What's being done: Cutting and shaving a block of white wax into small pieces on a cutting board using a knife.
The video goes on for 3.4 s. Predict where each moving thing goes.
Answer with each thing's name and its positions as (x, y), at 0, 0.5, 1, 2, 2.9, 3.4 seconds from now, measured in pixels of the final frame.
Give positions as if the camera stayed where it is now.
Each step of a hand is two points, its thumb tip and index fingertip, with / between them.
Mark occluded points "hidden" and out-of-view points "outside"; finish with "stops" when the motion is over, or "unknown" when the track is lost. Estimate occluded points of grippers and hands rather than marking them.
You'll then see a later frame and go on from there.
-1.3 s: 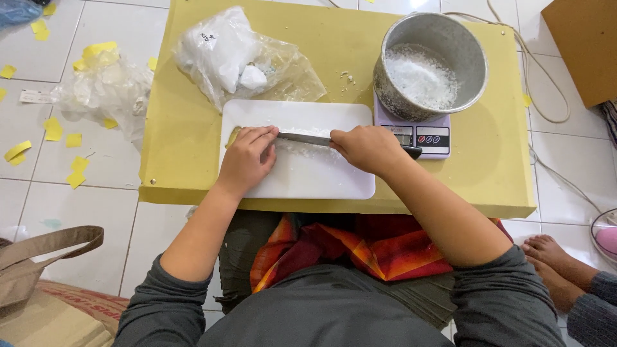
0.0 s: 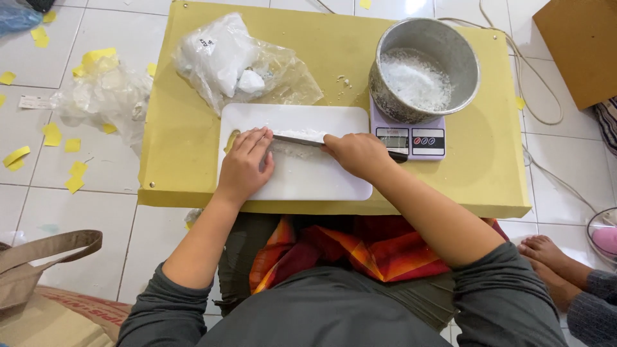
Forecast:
left hand: (270, 154)/(272, 135) (263, 153)/(265, 143) (261, 156)/(263, 146) (256, 149)/(256, 150) (265, 140)/(265, 140) (264, 132)/(265, 133)
right hand: (327, 149)/(327, 145) (325, 147)/(321, 142) (324, 145)/(318, 136) (322, 146)/(316, 139) (327, 146)/(331, 143) (326, 135)/(330, 131)

